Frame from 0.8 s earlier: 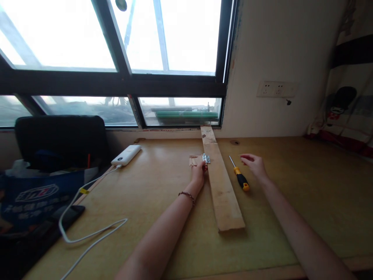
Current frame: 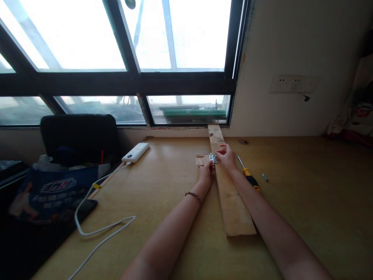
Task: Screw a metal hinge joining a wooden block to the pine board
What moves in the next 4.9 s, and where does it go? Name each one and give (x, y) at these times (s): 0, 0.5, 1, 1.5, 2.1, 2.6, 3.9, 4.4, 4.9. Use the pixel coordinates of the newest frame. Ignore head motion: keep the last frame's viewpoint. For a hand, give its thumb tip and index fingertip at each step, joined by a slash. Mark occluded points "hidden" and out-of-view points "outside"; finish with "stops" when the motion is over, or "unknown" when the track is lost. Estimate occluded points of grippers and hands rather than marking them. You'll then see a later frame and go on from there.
right hand: (217, 152)/(219, 146) (217, 153)/(219, 147) (214, 153)/(216, 152) (215, 153)/(218, 153) (219, 150)/(222, 152) (219, 148)/(221, 150) (217, 151)/(217, 151) (215, 152)/(215, 153) (216, 153)/(213, 150)

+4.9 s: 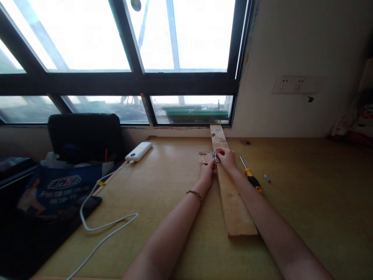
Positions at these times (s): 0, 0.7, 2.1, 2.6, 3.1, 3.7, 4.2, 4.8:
yellow and black screwdriver: (251, 177) (251, 177) (251, 177) (247, 153) (241, 120) (189, 134) (192, 132) (200, 131)
right hand: (218, 153)/(216, 150) (216, 153)/(217, 153) (214, 163)/(214, 151) stops

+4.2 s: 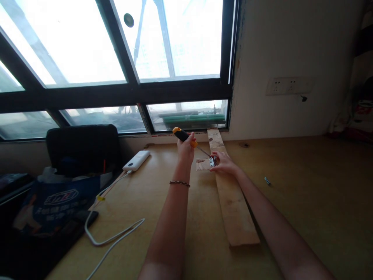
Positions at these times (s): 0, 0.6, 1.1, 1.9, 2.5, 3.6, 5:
yellow and black screwdriver: (188, 139) (195, 138) (202, 136) (201, 136) (201, 136) (204, 135) (200, 138)
left hand: (194, 133)/(190, 134) (207, 138)/(193, 133) (210, 140)/(199, 131) (211, 140)/(199, 130) (209, 141)/(201, 131) (211, 143)/(201, 129) (206, 145)/(203, 132)

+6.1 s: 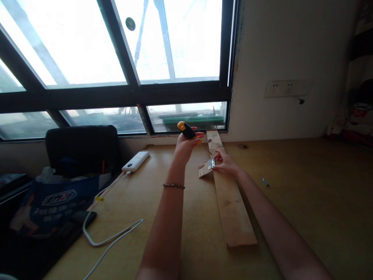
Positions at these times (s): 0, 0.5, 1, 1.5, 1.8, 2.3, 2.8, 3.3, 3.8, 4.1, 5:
yellow and black screwdriver: (191, 136) (198, 139) (202, 138) (208, 139) (208, 137) (208, 141) (205, 140) (210, 142) (210, 143) (210, 142) (192, 183)
left hand: (200, 140)/(196, 129) (206, 142)/(202, 132) (211, 142)/(205, 134) (214, 144)/(209, 138) (214, 144)/(208, 134) (216, 148)/(210, 137) (213, 145)/(205, 137) (218, 146)/(207, 134) (220, 146)/(206, 133) (218, 146)/(207, 133) (191, 184)/(198, 179)

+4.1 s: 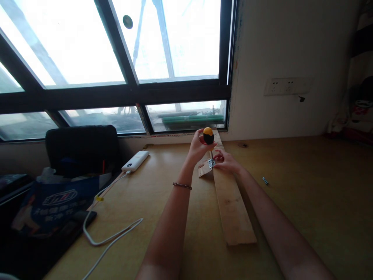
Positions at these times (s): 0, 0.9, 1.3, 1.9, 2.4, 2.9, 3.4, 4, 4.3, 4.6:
yellow and black screwdriver: (209, 141) (191, 182) (181, 193) stops
small metal screw: (265, 180) (265, 180) hidden hidden hidden hidden (242, 162) (214, 158) (212, 161) (210, 163)
left hand: (217, 144)/(206, 132) (190, 183)/(197, 178) (180, 198)/(190, 194) (172, 197)/(185, 187) (209, 184)/(208, 179) (204, 165)/(204, 163) (209, 165)/(208, 164) stops
right hand: (214, 167)/(214, 152) (217, 167)/(217, 155) (259, 173)/(255, 172) (265, 180)/(264, 178) (265, 181)/(264, 180) (264, 181)/(263, 181) (241, 163)/(243, 161) (212, 159)/(214, 157) (210, 162)/(213, 156) (210, 164)/(211, 158)

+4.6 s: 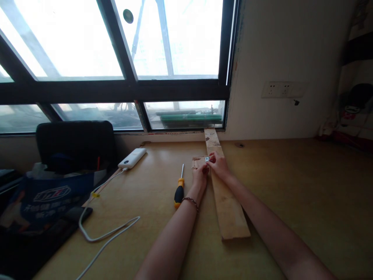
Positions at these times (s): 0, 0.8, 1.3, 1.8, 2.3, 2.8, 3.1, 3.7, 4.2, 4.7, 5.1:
yellow and black screwdriver: (180, 188) (180, 188) (180, 188) (180, 188) (180, 188) (180, 188) (180, 188) (180, 188) (180, 188) (181, 190) (165, 140)
left hand: (207, 164)/(205, 163) (207, 164)/(205, 163) (207, 165)/(203, 164) (207, 165)/(203, 164) (207, 165)/(204, 164) (207, 165)/(204, 163) (206, 165)/(205, 164) (207, 165)/(205, 163) (204, 170)/(202, 171) (179, 187)/(189, 182) (177, 145)/(174, 142)
right hand: (207, 162)/(208, 156) (207, 162)/(206, 161) (210, 157)/(214, 160) (211, 158)/(212, 161) (209, 163)/(210, 163) (209, 165)/(210, 157) (208, 171)/(207, 152) stops

